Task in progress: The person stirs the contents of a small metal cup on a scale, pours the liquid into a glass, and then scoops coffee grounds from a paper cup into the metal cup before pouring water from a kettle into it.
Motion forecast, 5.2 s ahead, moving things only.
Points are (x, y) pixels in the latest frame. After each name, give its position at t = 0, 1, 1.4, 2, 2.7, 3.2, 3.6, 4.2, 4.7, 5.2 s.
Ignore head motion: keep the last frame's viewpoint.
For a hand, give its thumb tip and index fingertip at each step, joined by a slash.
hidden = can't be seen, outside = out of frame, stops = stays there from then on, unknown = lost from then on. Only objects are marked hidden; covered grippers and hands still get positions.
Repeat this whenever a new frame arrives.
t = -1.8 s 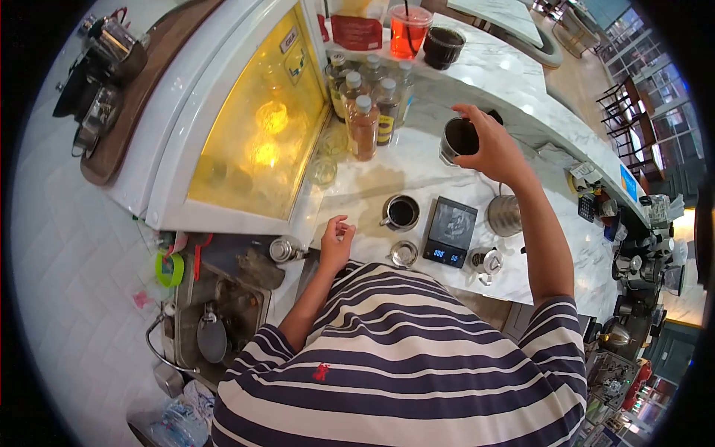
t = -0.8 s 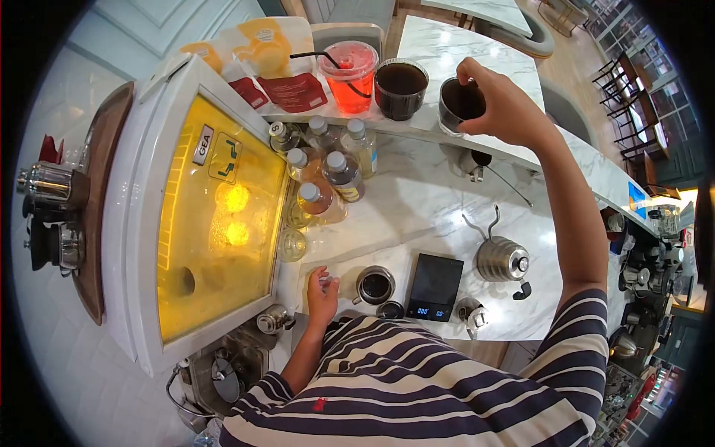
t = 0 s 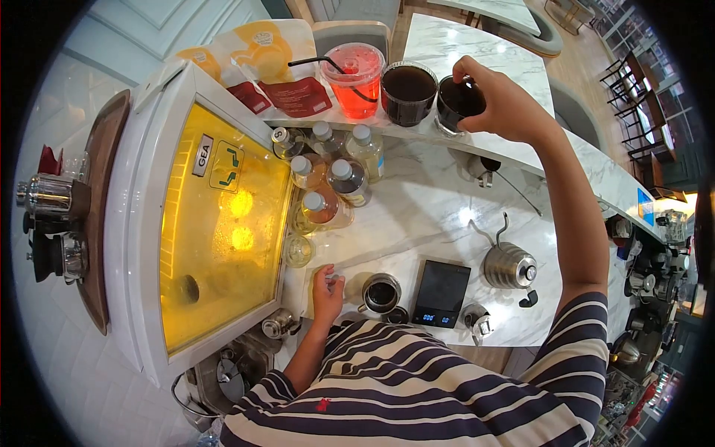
empty clear glass: (297, 250) (297, 250) (300, 256) (303, 250) (330, 313) (321, 328) (328, 306) (359, 314) (464, 309) (449, 302)
left hand: (343, 279)/(332, 266) (337, 298)/(327, 285) (308, 270)/(291, 254) (316, 260)/(292, 238) (341, 323)/(322, 296) (296, 347)/(278, 330) (286, 350)/(271, 337) (305, 348)/(291, 334) (357, 337)/(347, 321) (368, 326)/(357, 313)
right hand: (467, 122)/(460, 81) (447, 307)/(469, 275) (431, 335)/(446, 316) (416, 335)/(431, 314) (403, 340)/(414, 321) (332, 334)/(322, 317) (339, 316)/(325, 297) (366, 326)/(355, 294) (463, 322)/(471, 292) (450, 316)/(450, 285)

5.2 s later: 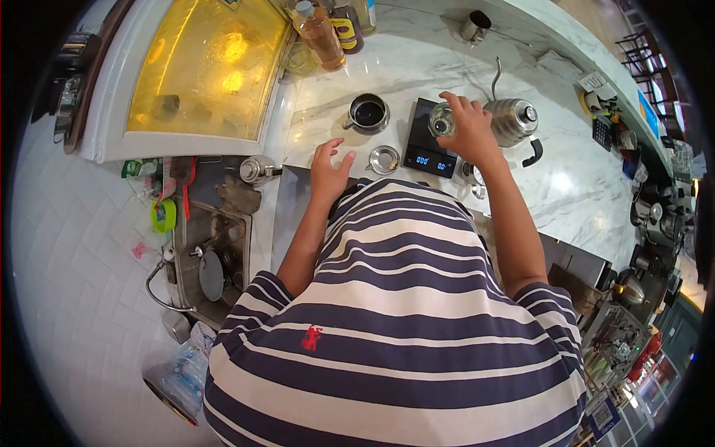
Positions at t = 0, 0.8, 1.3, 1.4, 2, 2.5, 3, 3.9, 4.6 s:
metal coffee filter cup with handle: (368, 113) (368, 113) (369, 114) (369, 113) (397, 101) (449, 118) stops
left hand: (353, 155)/(342, 141) (355, 145)/(336, 125) (346, 123)/(349, 124) (346, 123)/(350, 129) (369, 111)/(376, 119) (427, 122)/(427, 130) (429, 127)/(428, 135) (419, 146)/(409, 121) (426, 124)/(419, 104)
right hand: (445, 138)/(442, 96) (455, 143)/(467, 110) (486, 155)/(501, 127) (485, 160)/(500, 130) (504, 166)/(522, 135) (508, 160)/(526, 133) (507, 162)/(520, 138) (533, 107)/(536, 95) (507, 35)/(515, 36)

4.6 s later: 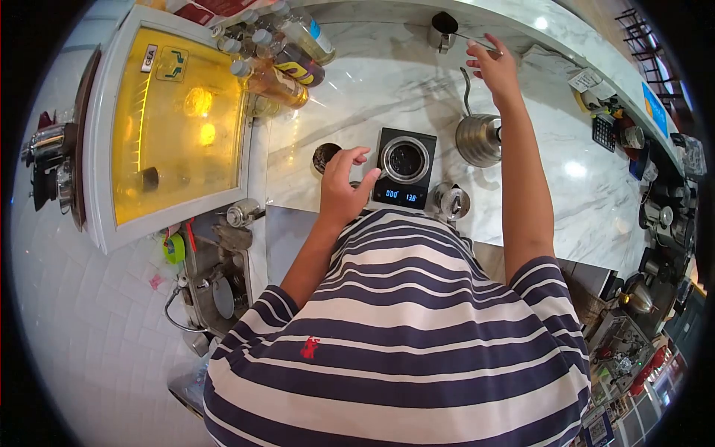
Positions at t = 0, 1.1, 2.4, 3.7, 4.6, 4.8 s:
long metal bar spoon: (474, 41) (520, 148) (452, 234) (277, 292) (234, 289) (240, 290)
paper cup of coffee grounds: (326, 159) (326, 159) (329, 161) (259, 197) (250, 192) (249, 190)
left hand: (376, 173)/(366, 152) (361, 187)/(353, 171) (342, 178)/(311, 153) (289, 210)/(248, 170) (280, 205)/(236, 165) (279, 203)/(235, 162)
right hand: (468, 43)/(484, 38) (564, 176)/(535, 153) (510, 275)/(481, 252) (293, 353)/(295, 316) (234, 332)/(247, 298) (243, 335)/(252, 297)

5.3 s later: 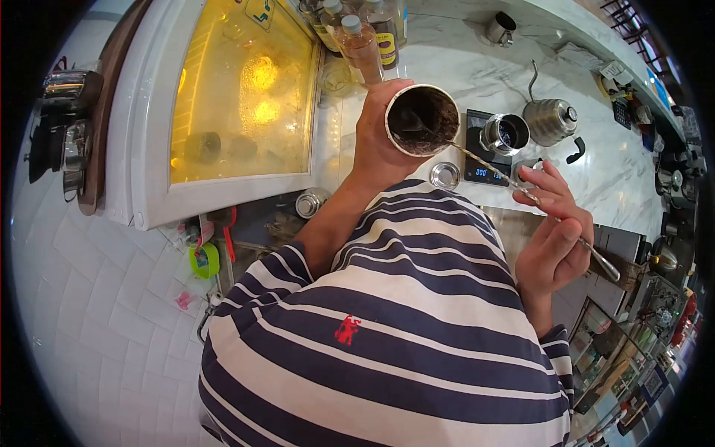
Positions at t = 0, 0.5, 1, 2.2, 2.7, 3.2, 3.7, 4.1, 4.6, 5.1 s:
long metal bar spoon: (514, 184) (512, 170) (528, 173) (543, 183) (529, 180) (489, 169) (464, 176) (460, 186) (461, 182) (505, 171)
paper cup of coffee grounds: (422, 121) (428, 122) (438, 118) (457, 129) (449, 131) (428, 139) (423, 144) (424, 145) (423, 145) (431, 134)
left hand: (437, 145)/(407, 83) (442, 148)/(419, 85) (453, 144)/(431, 83) (465, 153)/(455, 108) (459, 156)/(449, 111) (437, 158)/(426, 125) (429, 167)/(413, 133) (419, 176)/(401, 143) (423, 168)/(406, 138) (434, 153)/(419, 124)
right hand: (575, 226)/(542, 199) (584, 208)/(550, 188) (595, 210)/(566, 196) (580, 209)/(561, 196) (564, 202)/(543, 190) (498, 169)/(485, 168) (472, 184)/(466, 177) (460, 192)/(465, 178) (462, 188)/(460, 180) (535, 183)/(517, 175)

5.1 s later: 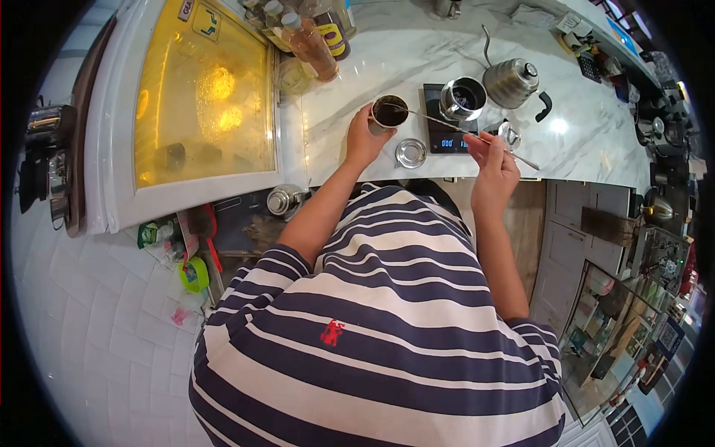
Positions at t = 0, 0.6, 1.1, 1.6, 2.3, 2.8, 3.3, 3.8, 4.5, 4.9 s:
long metal bar spoon: (464, 132) (526, 33) outside (478, 0) (487, 21) (487, 21) (487, 21) (487, 21) (487, 21) outside
paper cup of coffee grounds: (389, 113) (400, 86) (400, 83) stops
round metal filter press disc: (508, 135) (508, 135) (508, 135) (508, 135) (509, 135) (506, 135) (484, 88) (464, 95) stops
left hand: (394, 131)/(376, 106) (403, 105)/(385, 82) (404, 101)/(385, 80) (397, 108)/(377, 84) (397, 134)/(384, 108) (393, 145)/(381, 119) (392, 148)/(379, 122) (391, 142)/(375, 115) (396, 118)/(375, 91) (407, 97)/(382, 67)
right hand: (496, 138)/(477, 134) (553, 41)/(542, 42) outside outside (516, 133)/(527, 132) (511, 136)/(518, 136) (493, 92)/(499, 89) (472, 94)/(479, 92) (514, 40)/(518, 43) outside

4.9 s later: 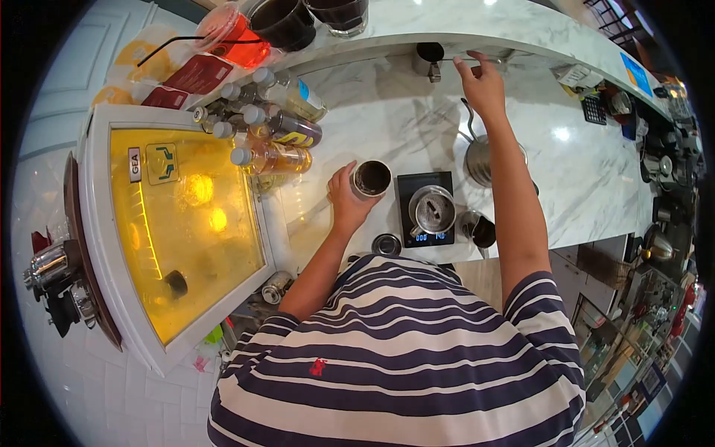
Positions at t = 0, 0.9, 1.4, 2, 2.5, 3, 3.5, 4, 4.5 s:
long metal bar spoon: (465, 60) (504, 205) (408, 352) (368, 389) (389, 367) (416, 328) (479, 302) (469, 294) (458, 302)
paper cup of coffee grounds: (371, 180) (365, 177) (346, 259) (315, 300) (323, 292) (342, 251) (368, 211) (359, 216) (359, 217)
left hand: (380, 194)/(352, 163) (384, 189)/(352, 156) (370, 251)/(330, 223) (345, 275)/(292, 270) (358, 270)/(299, 256) (363, 248)/(321, 213) (381, 219)/(352, 183) (374, 224)/(346, 188) (373, 225)/(345, 190)
right hand: (456, 59)/(466, 58) (539, 229)/(522, 207) (445, 375)/(433, 352) (400, 404)/(390, 387) (428, 388)/(413, 365) (471, 355)/(450, 332) (506, 328)/(495, 313) (490, 315)/(481, 301) (478, 321)/(470, 307)

